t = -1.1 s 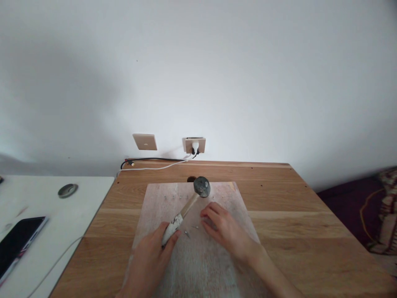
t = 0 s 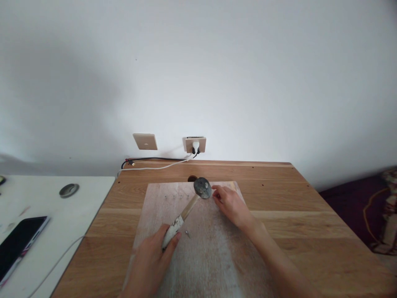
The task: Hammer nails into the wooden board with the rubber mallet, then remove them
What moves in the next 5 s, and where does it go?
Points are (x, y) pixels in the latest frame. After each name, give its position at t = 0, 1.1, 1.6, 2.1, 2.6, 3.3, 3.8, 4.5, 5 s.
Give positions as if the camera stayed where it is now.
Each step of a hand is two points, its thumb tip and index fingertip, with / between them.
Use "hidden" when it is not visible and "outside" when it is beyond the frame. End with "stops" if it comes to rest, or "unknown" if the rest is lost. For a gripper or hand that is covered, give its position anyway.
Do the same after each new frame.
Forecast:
rubber mallet: (186, 212) (188, 208) (197, 210) (217, 209) (214, 241) (217, 238) stops
wooden board: (195, 242) (195, 242) (195, 242) (195, 242) (195, 242) (200, 242) (297, 238) (256, 231) (199, 237)
small metal nail: (187, 233) hidden (224, 197) hidden hidden hidden hidden hidden hidden
left hand: (175, 233)/(174, 237) (175, 226)/(174, 228) (180, 229)/(180, 233) (196, 224)/(193, 229) (179, 260)/(184, 255) (150, 262)/(152, 244) (263, 290)/(255, 245) (220, 263)/(218, 242) (158, 270)/(155, 246)
right hand: (216, 197)/(209, 190) (193, 234)/(186, 237) (227, 197)/(223, 198) (230, 201)/(228, 188) (254, 220)/(253, 210) (263, 246)/(256, 238) unknown

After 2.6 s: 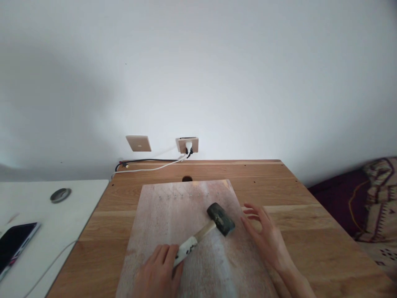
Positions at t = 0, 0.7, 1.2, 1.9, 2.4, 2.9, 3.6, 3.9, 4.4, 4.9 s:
wooden board: (191, 240) (195, 240) (285, 231) (249, 227) (193, 235) stops
left hand: (174, 259)/(179, 254) (144, 263)/(147, 245) (254, 282)/(247, 240) (213, 259)/(212, 239) (152, 269)/(149, 246) (175, 262)/(178, 249) (159, 183)/(159, 182) (169, 190)/(165, 195) (167, 180)/(167, 187) (178, 194)/(177, 200)
right hand: (245, 216)/(245, 207) (254, 241)/(248, 233) unknown

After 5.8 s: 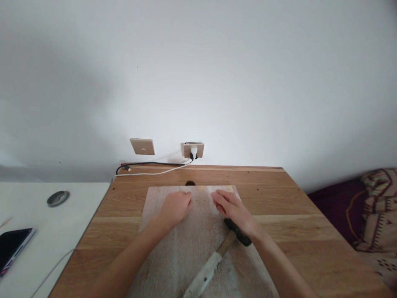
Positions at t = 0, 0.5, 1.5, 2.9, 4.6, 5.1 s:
rubber mallet: (223, 249) (223, 249) (223, 249) (223, 249) hidden (254, 248)
wooden board: (197, 243) (197, 243) (197, 243) (155, 236) (203, 249) (203, 249)
left hand: (189, 200)/(188, 205) (190, 204)/(194, 207) (158, 233)/(160, 215) (83, 295)/(93, 272) (181, 259)/(198, 253) (175, 248)/(191, 238)
right hand: (212, 192)/(218, 206) (187, 215)/(178, 214) (268, 254)/(263, 246) (219, 258)/(215, 241) unknown

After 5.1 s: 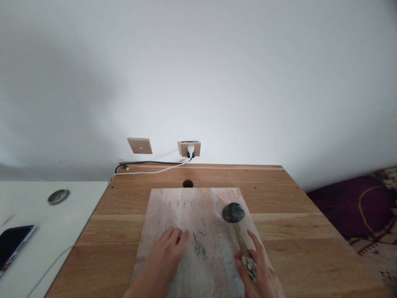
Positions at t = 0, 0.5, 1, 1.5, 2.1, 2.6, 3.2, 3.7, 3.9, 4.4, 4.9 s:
rubber mallet: (242, 243) (244, 245) (245, 244) (244, 243) (248, 250) (255, 249) (252, 247) (252, 247) (253, 247) (250, 233) (249, 235)
left hand: (171, 245)/(187, 235) (169, 244)/(180, 243) (166, 230)/(176, 234) (169, 203)/(171, 203) (193, 205)/(196, 207) (225, 201)/(228, 201) (223, 201)/(228, 201) (224, 202)/(230, 202) (225, 203)/(229, 202) (224, 202)/(231, 192) (226, 203)/(231, 194)
right hand: (242, 254)/(246, 235) (244, 256)/(242, 243) (242, 255)/(241, 245) (239, 255)/(238, 243) (240, 253)/(237, 244) (248, 251)/(244, 243) (246, 250)/(241, 240) (246, 251)/(240, 240) (247, 249)/(242, 239) (243, 235)/(239, 224) (243, 237)/(241, 221)

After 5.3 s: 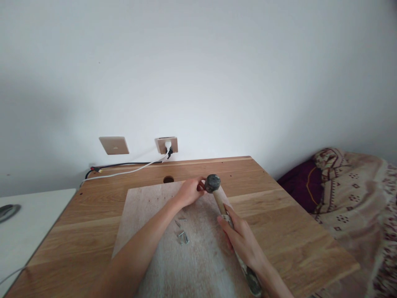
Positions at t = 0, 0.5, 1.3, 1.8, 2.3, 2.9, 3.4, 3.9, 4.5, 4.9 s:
rubber mallet: (225, 214) (226, 214) (228, 211) (229, 211) (229, 211) (229, 212) (215, 215) (224, 217) stops
left hand: (204, 192)/(209, 183) (204, 192)/(209, 183) (192, 200)/(196, 198) (184, 210)/(189, 209) (196, 191)/(198, 190) (195, 193)/(198, 192) (192, 193)/(200, 184) (185, 210)/(189, 205) (186, 192)/(191, 193) (186, 194)/(190, 194)
right hand: (219, 215)/(218, 206) (220, 214)/(219, 205) (222, 212)/(220, 212) (222, 212)/(220, 212) (222, 212)/(221, 213) (221, 213)/(219, 209) (209, 216)/(206, 210) (217, 219)/(215, 214) (220, 217)/(219, 223) (220, 217)/(217, 217)

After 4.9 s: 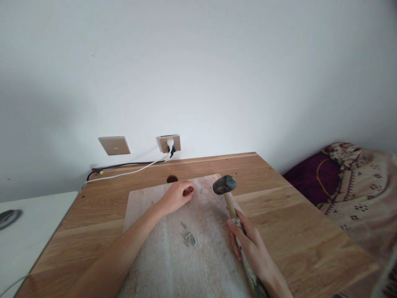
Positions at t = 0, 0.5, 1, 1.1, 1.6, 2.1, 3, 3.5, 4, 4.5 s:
rubber mallet: (234, 218) (216, 216) (217, 220) (219, 220) (222, 222) (219, 224) (203, 219) (204, 220) (211, 221) (222, 221)
left hand: (191, 193)/(195, 194) (191, 194)/(196, 186) (184, 200)/(190, 195) (184, 215)/(189, 210) (184, 198)/(189, 200) (182, 193)/(186, 194) (178, 196)/(187, 185) (178, 197)/(186, 188) (180, 210)/(184, 206) (182, 239)/(185, 241)
right hand: (228, 218)/(225, 217) (209, 220)/(206, 212) (211, 222)/(207, 213) (214, 223)/(212, 213) (216, 225)/(214, 216) (213, 227)/(211, 216) (198, 223)/(195, 214) (197, 225)/(195, 216) (205, 224)/(203, 215) (214, 223)/(213, 220)

